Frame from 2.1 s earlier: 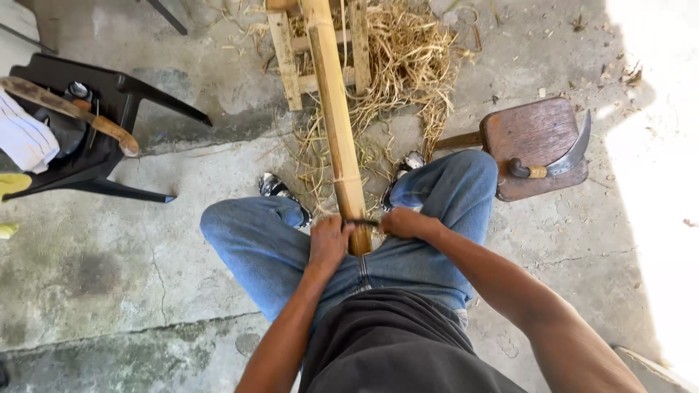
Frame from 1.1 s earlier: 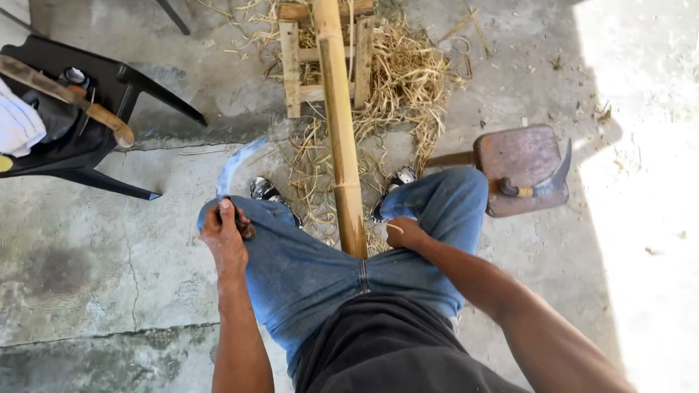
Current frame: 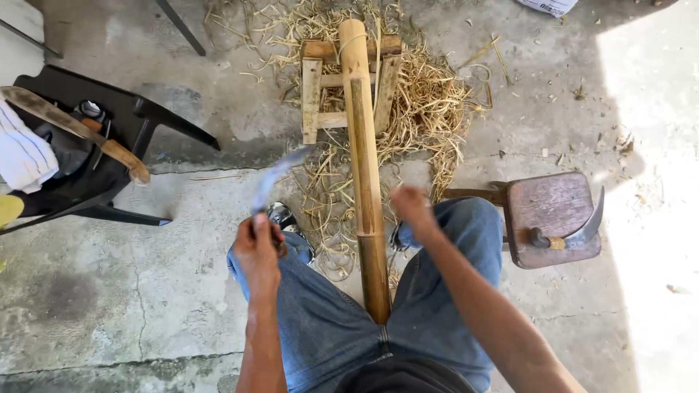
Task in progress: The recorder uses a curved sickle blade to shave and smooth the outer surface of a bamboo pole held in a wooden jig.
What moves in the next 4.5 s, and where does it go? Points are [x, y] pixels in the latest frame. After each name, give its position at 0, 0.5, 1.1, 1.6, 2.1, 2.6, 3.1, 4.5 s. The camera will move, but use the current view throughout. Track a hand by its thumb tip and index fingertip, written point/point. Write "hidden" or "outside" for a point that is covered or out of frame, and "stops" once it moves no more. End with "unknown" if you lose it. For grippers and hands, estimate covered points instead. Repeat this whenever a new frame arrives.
small shiny sickle with black handle: [262, 190] [356, 85] [353, 63] [354, 76] [351, 75] [350, 103] [348, 89] [359, 126]
left hand: [266, 215]/[273, 220] [349, 85]/[337, 95] [348, 61]/[335, 66] [348, 73]/[334, 84] [345, 78]/[332, 87] [341, 101]/[335, 113] [340, 95]/[333, 108] [350, 126]/[338, 134]
right hand: [395, 195]/[395, 194] [376, 82]/[378, 92] [370, 67]/[372, 81] [373, 78]/[376, 94] [371, 82]/[375, 89] [367, 88]/[373, 100] [368, 81]/[371, 91] [378, 131]/[385, 139]

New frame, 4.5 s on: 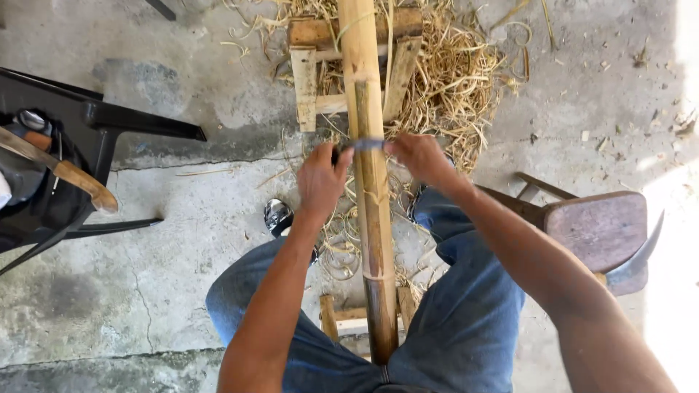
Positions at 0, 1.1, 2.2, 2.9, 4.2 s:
small shiny sickle with black handle: [364, 144] [363, 140] [536, 275] [629, 225] [585, 250]
large dark sickle with knobbed wooden handle: [627, 272] [627, 272] [627, 272] [627, 272] [698, 294]
left hand: [352, 151]/[336, 160] [355, 138]/[337, 147] [473, 249]/[463, 248] [448, 288]/[439, 277] [375, 277]/[375, 272]
right hand: [389, 149]/[397, 155] [392, 129]/[394, 136] [465, 279]/[471, 260] [551, 218]/[560, 226] [650, 268]/[667, 273]

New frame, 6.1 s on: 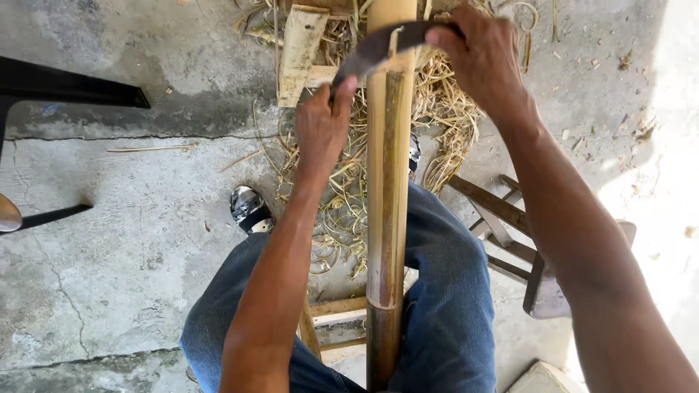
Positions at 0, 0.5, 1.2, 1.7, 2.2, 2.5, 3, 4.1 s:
large dark sickle with knobbed wooden handle: [369, 50] [377, 84] [372, 49] [389, 63] [385, 69] [385, 27] [388, 40] [284, 116]
left hand: [347, 80]/[340, 106] [356, 113]/[349, 135] [357, 92]/[349, 120] [361, 95]/[354, 117] [351, 100]/[340, 127] [350, 64]/[333, 92] [349, 68]/[332, 96] [279, 159]/[291, 176]
right hand: [429, 29]/[443, 30] [421, 64]/[433, 74] [416, 37]/[436, 37] [426, 43]/[434, 54] [416, 50]/[430, 57] [417, 23]/[421, 31] [416, 30]/[420, 34] [371, 153]/[412, 127]

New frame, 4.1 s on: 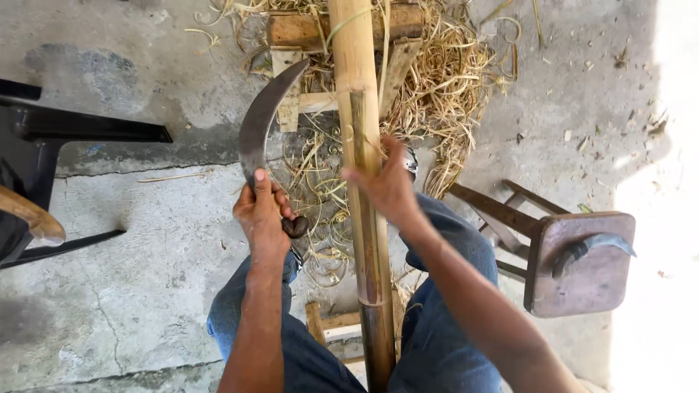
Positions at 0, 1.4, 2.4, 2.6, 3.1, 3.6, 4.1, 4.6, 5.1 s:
large dark sickle with knobbed wooden handle: [255, 136] [333, 76] [331, 119] [333, 117] [333, 120] [332, 113] [328, 152] [320, 211] [329, 115]
bamboo pole: [366, 186] [384, 189] stops
left hand: [262, 174]/[275, 188] [321, 103]/[314, 128] [302, 179]/[305, 188] [316, 168]/[324, 187] [329, 171]/[335, 182] [334, 180]/[339, 188] [331, 216]/[339, 232] [314, 240]/[325, 253] [329, 182]/[333, 190]
right hand: [346, 162]/[387, 135] [371, 63]/[389, 63] [265, 138]/[294, 144] [275, 137]/[303, 138] [283, 128]/[313, 142] [285, 132]/[311, 151] [279, 171]/[302, 183] [266, 186]/[290, 194] [277, 140]/[314, 155]

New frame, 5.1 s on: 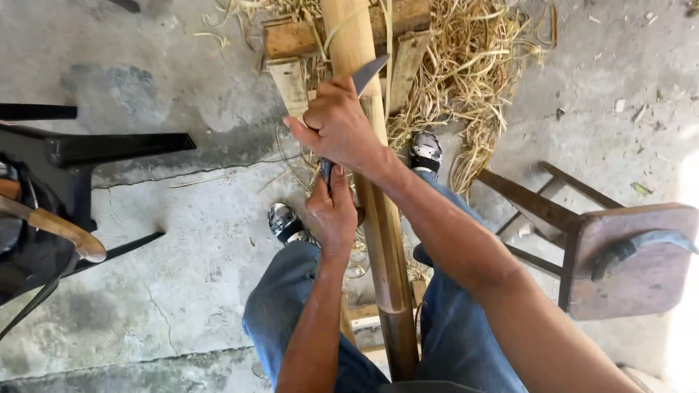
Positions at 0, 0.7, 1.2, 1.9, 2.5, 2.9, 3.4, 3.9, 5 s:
large dark sickle with knobbed wooden handle: [337, 107] [321, 178] [344, 113] [335, 94] [332, 123] [332, 160] [330, 90] [321, 108] [316, 129]
left hand: [339, 176]/[344, 183] [322, 235]/[332, 252] [344, 172]/[345, 185] [331, 160]/[336, 175] [326, 189]/[337, 207] [325, 218]/[335, 230] [331, 154]/[335, 170] [317, 171]/[325, 188] [311, 187]/[321, 205]
right hand: [285, 135]/[323, 148] [280, 204]/[314, 207] [295, 128]/[329, 142] [283, 120]/[319, 131] [283, 141]/[317, 147] [285, 167]/[323, 175] [286, 98]/[323, 112] [273, 120]/[308, 129] [270, 151]/[303, 152]

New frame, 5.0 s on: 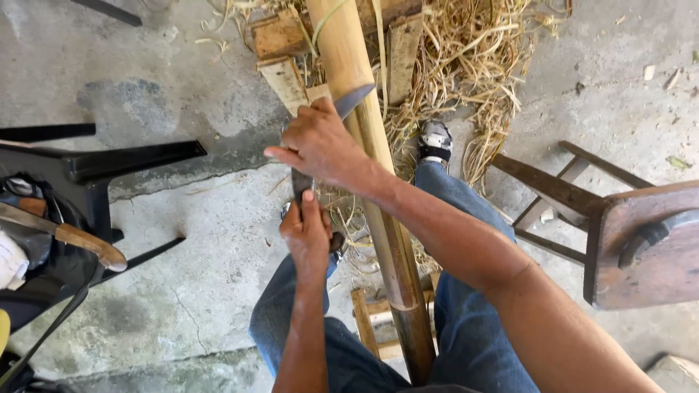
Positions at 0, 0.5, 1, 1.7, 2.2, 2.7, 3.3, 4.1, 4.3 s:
large dark sickle with knobbed wooden handle: [311, 136] [320, 162] [323, 119] [317, 144] [318, 166] [298, 120] [346, 85] [353, 69] [358, 102]
left hand: [310, 195]/[322, 211] [319, 214]/[331, 230] [324, 182]/[332, 199] [318, 205]/[331, 218] [321, 221]/[331, 229] [305, 162]/[317, 184] [326, 106]/[318, 129] [331, 103]/[322, 128] [338, 137]/[328, 159]
right hand: [266, 162]/[300, 160] [278, 176]/[312, 179] [276, 135]/[309, 142] [269, 167]/[305, 167] [271, 187]/[306, 186] [310, 91]/[315, 86] [400, 61]/[416, 68] [403, 65]/[415, 69] [412, 97]/[424, 103]

